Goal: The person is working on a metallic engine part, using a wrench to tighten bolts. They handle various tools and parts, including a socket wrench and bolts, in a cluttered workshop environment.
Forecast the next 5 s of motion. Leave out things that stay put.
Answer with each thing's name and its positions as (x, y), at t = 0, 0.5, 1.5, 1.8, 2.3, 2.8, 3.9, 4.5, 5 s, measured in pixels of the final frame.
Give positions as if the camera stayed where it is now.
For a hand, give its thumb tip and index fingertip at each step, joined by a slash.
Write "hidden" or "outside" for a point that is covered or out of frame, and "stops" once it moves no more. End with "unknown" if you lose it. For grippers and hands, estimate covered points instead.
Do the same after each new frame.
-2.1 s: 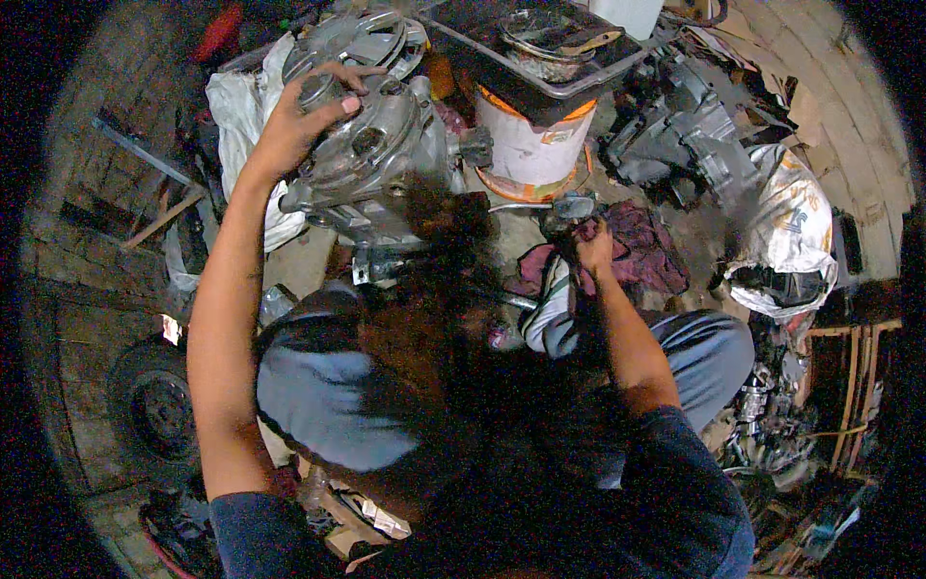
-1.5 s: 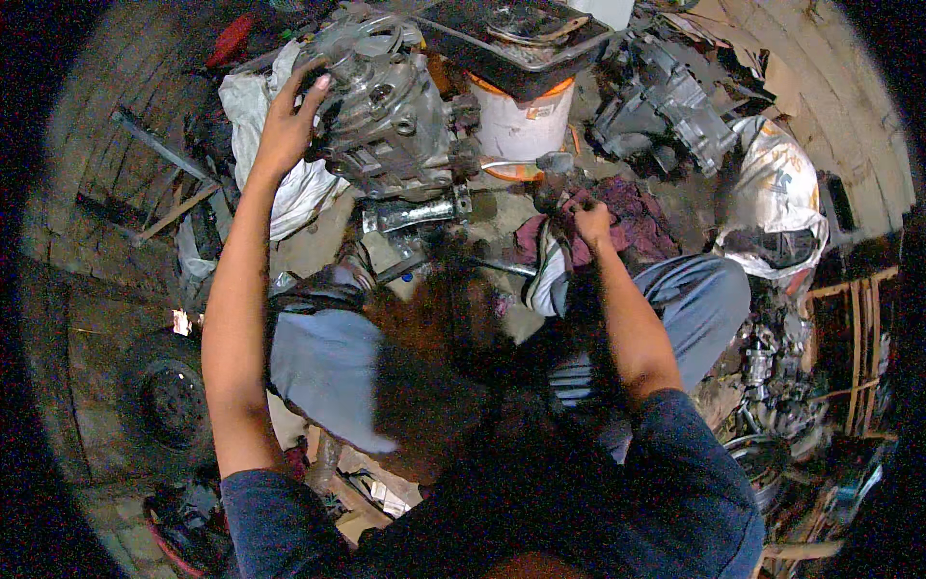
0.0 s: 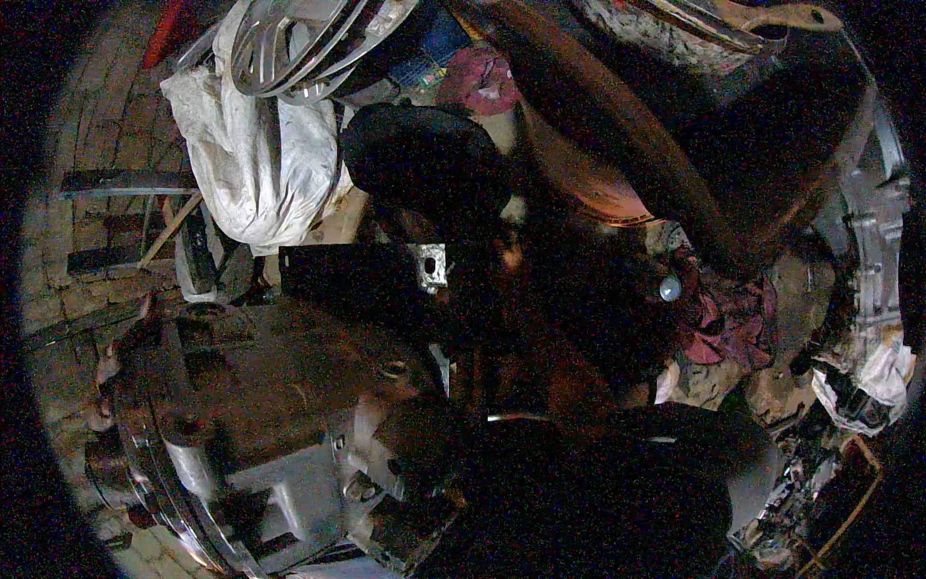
silver metal gearbox housing: (268, 434) (281, 439) (261, 438) (261, 441) (264, 434) (228, 470) (216, 481) (228, 467) (216, 486)
small steel wrench: hidden hidden hidden (608, 378) outside outside (256, 530) (210, 574) (216, 573)
left hand: (135, 396)/(138, 308) (133, 409)/(134, 312) (168, 432)/(171, 316) (172, 425)/(161, 317) (172, 412)/(147, 299) (155, 431)/(151, 335) (195, 471)/(135, 346) (193, 447)/(156, 353) (178, 464)/(144, 389)
right hand: (486, 253)/(492, 239) (487, 250)/(494, 233) (543, 322)/(547, 301) (621, 382)/(620, 350) unknown

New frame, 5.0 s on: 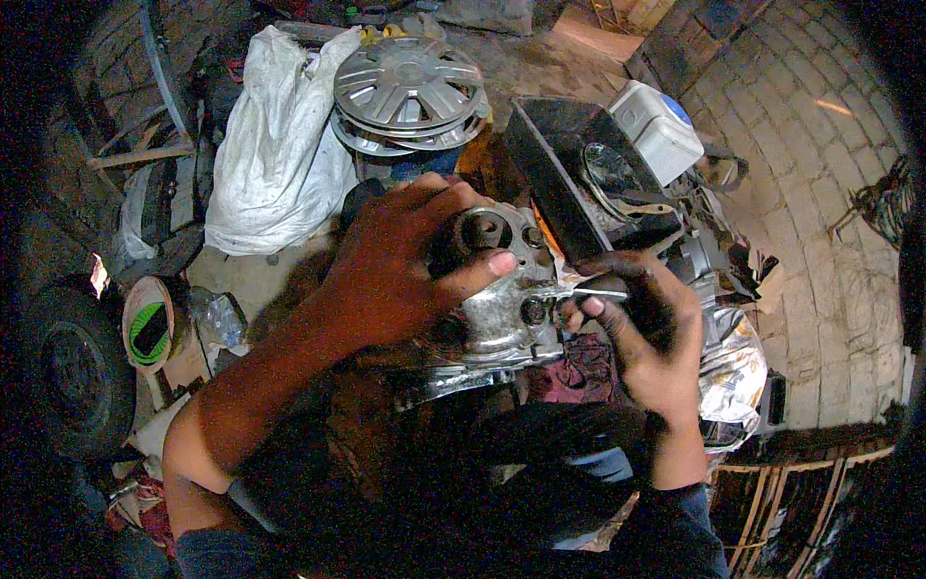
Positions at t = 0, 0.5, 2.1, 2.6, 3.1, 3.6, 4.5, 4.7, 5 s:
small steel wrench: (586, 292) (560, 302) (547, 321) (548, 315) (579, 322) (558, 328) (549, 331) (559, 323) (538, 333)
left hand: (504, 267)/(483, 220) (504, 268)/(483, 221) (497, 240)/(478, 211) (505, 253)/(481, 212) (493, 250)/(478, 208) (510, 275)/(491, 224) stops
right hand: (589, 300)/(592, 301) (587, 351)/(584, 315) (578, 335)/(581, 318) (567, 359)/(566, 321) (607, 345)/(614, 331) (578, 355)/(578, 333) (575, 343)/(580, 342) (581, 340)/(581, 329) (561, 361)/(561, 350)

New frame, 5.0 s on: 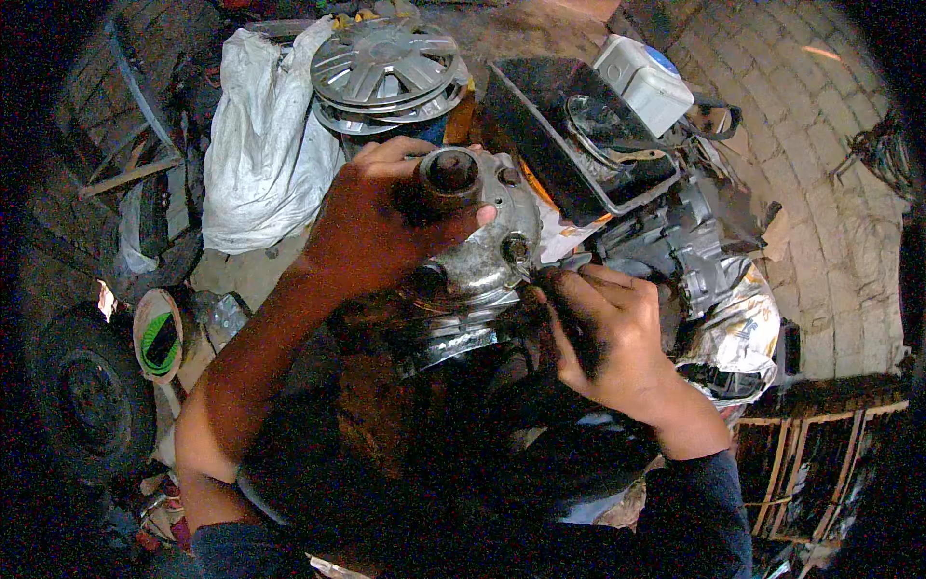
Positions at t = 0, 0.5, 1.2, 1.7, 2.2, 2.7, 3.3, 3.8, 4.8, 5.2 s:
small steel wrench: (525, 276) (536, 279) (522, 299) (530, 289) (536, 277) (555, 238) (621, 152) (573, 135) (525, 221) (526, 210)
left hand: (483, 218)/(457, 177) (484, 219)/(460, 179) (485, 219)/(456, 182) (481, 218)/(457, 184) (479, 217)/(457, 181) (481, 215)/(461, 168) (484, 182)/(457, 171) (472, 155)/(467, 147) (461, 203)/(439, 134) (460, 197)/(441, 136)
right hand: (553, 304)/(552, 292) (559, 303)/(556, 293) (556, 318)/(548, 302) (553, 305)/(551, 296) (561, 280)/(566, 274) (573, 247)/(576, 244) (645, 160)/(644, 157) (589, 148)/(580, 131) (545, 239)/(549, 229) (542, 236)/(542, 223)

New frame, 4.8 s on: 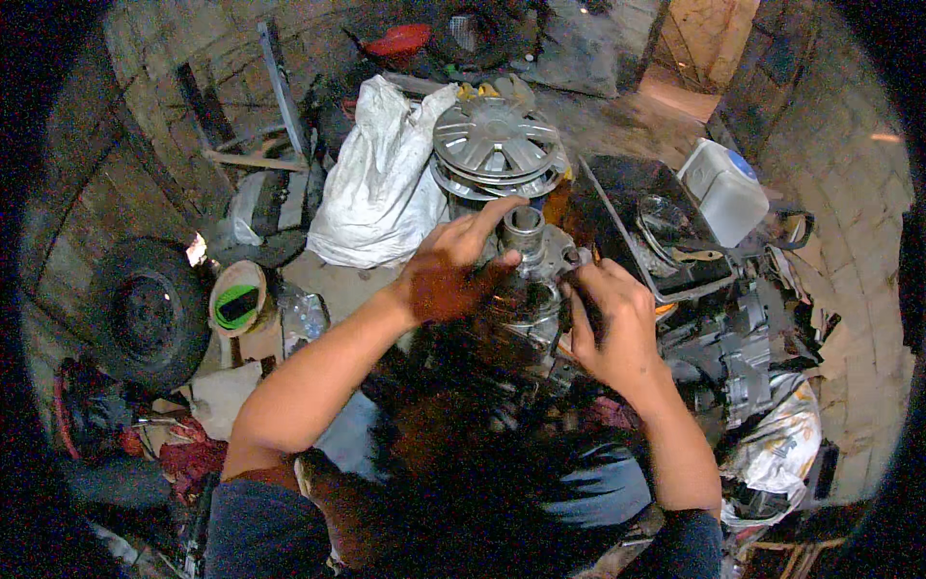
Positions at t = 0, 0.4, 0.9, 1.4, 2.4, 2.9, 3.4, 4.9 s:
silver metal gearbox housing: (521, 301) (520, 304) (518, 305) (514, 304) (518, 304) (518, 322) (518, 322) (521, 305)
left hand: (521, 255)/(517, 204) (519, 249)/(519, 206) (513, 245)/(517, 206) (514, 242)/(519, 202) (510, 241)/(509, 207) (537, 260)/(544, 248) (552, 283)/(552, 266) (541, 240)/(530, 215)
right hand: (578, 296)/(582, 288) (576, 293)/(576, 281) (575, 303)/(573, 294) (569, 316)/(562, 293) (596, 279)/(599, 272) (589, 286)/(590, 276) (594, 282)/(592, 270) (582, 320)/(578, 283)

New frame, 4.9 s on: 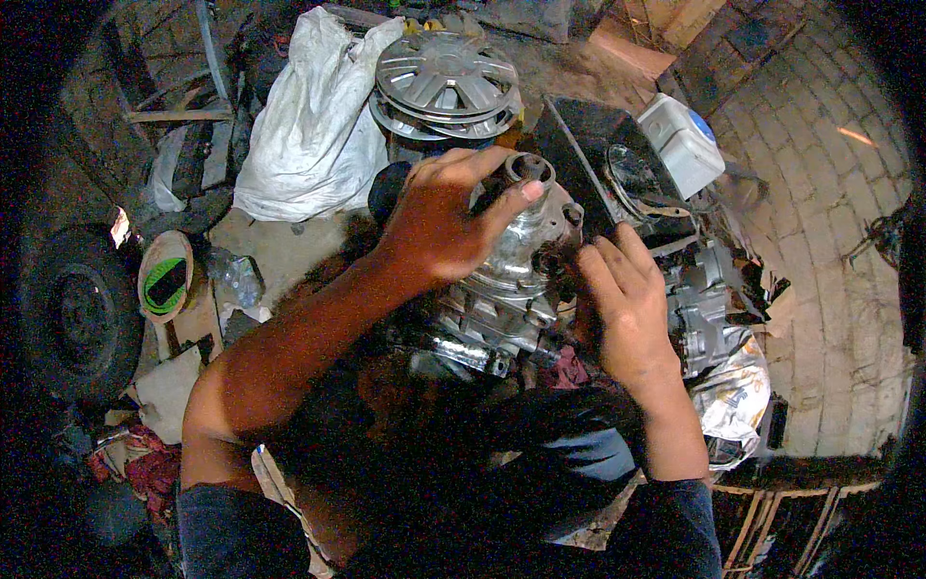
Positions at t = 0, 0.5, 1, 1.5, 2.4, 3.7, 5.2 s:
small steel wrench: (567, 255) (572, 229) (566, 252) (570, 246) (554, 245) (571, 278) (621, 367)
left hand: (532, 193)/(512, 162) (529, 191)/(509, 157) (528, 191)/(505, 163) (530, 191)/(511, 165) (524, 190)/(507, 154) (503, 177)/(492, 156) (618, 354)/(607, 341)
right hand: (578, 287)/(579, 247) (589, 239)/(595, 232) (597, 263)/(591, 243) (588, 283)/(578, 250) (577, 278)/(562, 240) (586, 282)/(590, 271) (660, 360)/(646, 345)

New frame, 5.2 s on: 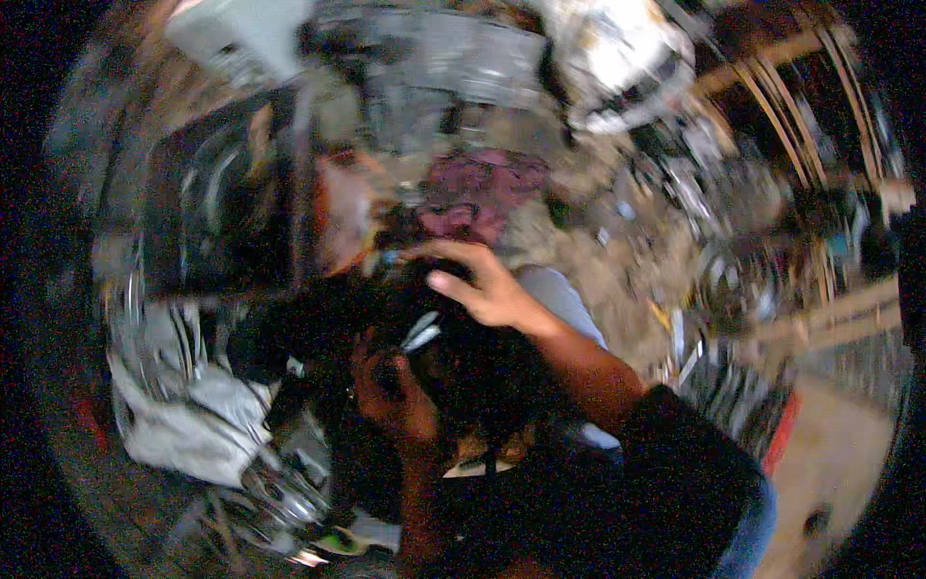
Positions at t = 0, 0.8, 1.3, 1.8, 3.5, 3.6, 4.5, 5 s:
small steel wrench: (420, 336) (466, 563) (275, 558) (839, 365) (840, 346) (835, 347) hidden hidden
left hand: (399, 353)/(383, 344) outside/(399, 563) (276, 571)/(242, 534) (843, 354)/(851, 310) (841, 354)/(839, 352) (837, 354)/(833, 349) (618, 396)/(602, 385) (627, 366)/(636, 353)
right hand: (433, 278)/(415, 256) (721, 429)/(689, 415) (708, 529)/(693, 518) (713, 477)/(702, 474) (789, 541)/(782, 536) (778, 533)/(769, 529) (625, 411)/(626, 407) (636, 365)/(627, 370)

